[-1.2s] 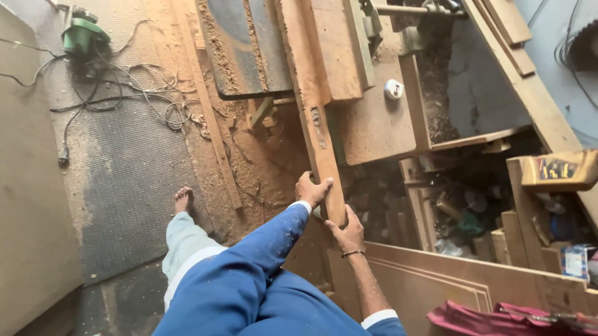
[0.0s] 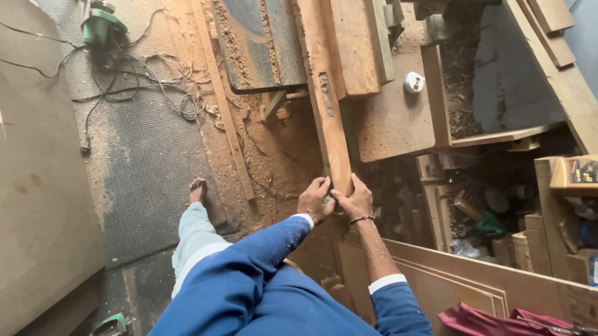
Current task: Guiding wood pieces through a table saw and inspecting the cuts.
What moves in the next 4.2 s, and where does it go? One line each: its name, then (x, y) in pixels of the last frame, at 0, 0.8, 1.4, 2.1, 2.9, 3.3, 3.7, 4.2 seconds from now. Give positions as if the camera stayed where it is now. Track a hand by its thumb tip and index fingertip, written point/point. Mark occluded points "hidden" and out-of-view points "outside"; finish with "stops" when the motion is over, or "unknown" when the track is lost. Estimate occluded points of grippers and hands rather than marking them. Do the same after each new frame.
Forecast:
long wooden plank: (324, 96) (322, 77) (312, 40) (308, 17) (305, 8) outside outside outside
left hand: (334, 202)/(328, 177) (328, 186)/(325, 163) (327, 153)/(317, 133) (321, 123)/(310, 104) (319, 108)/(307, 88) (318, 93)/(305, 74) (317, 81)/(303, 62) (315, 68)/(300, 49)
right hand: (332, 192)/(354, 174) (330, 175)/(350, 157) (338, 154)/(335, 131) (330, 120)/(330, 104) (328, 103)/(327, 91) (329, 85)/(324, 76) (327, 74)/(323, 65) (327, 65)/(323, 59)

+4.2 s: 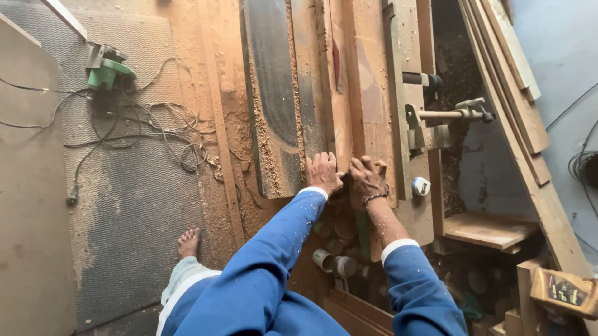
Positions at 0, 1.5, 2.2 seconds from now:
long wooden plank: (339, 84) (333, 71) (333, 65)
left hand: (342, 176)/(330, 154) (270, 144)/(246, 138) (269, 144)/(246, 138)
right hand: (354, 175)/(351, 167) (354, 147)/(348, 142) (346, 142)/(348, 131)

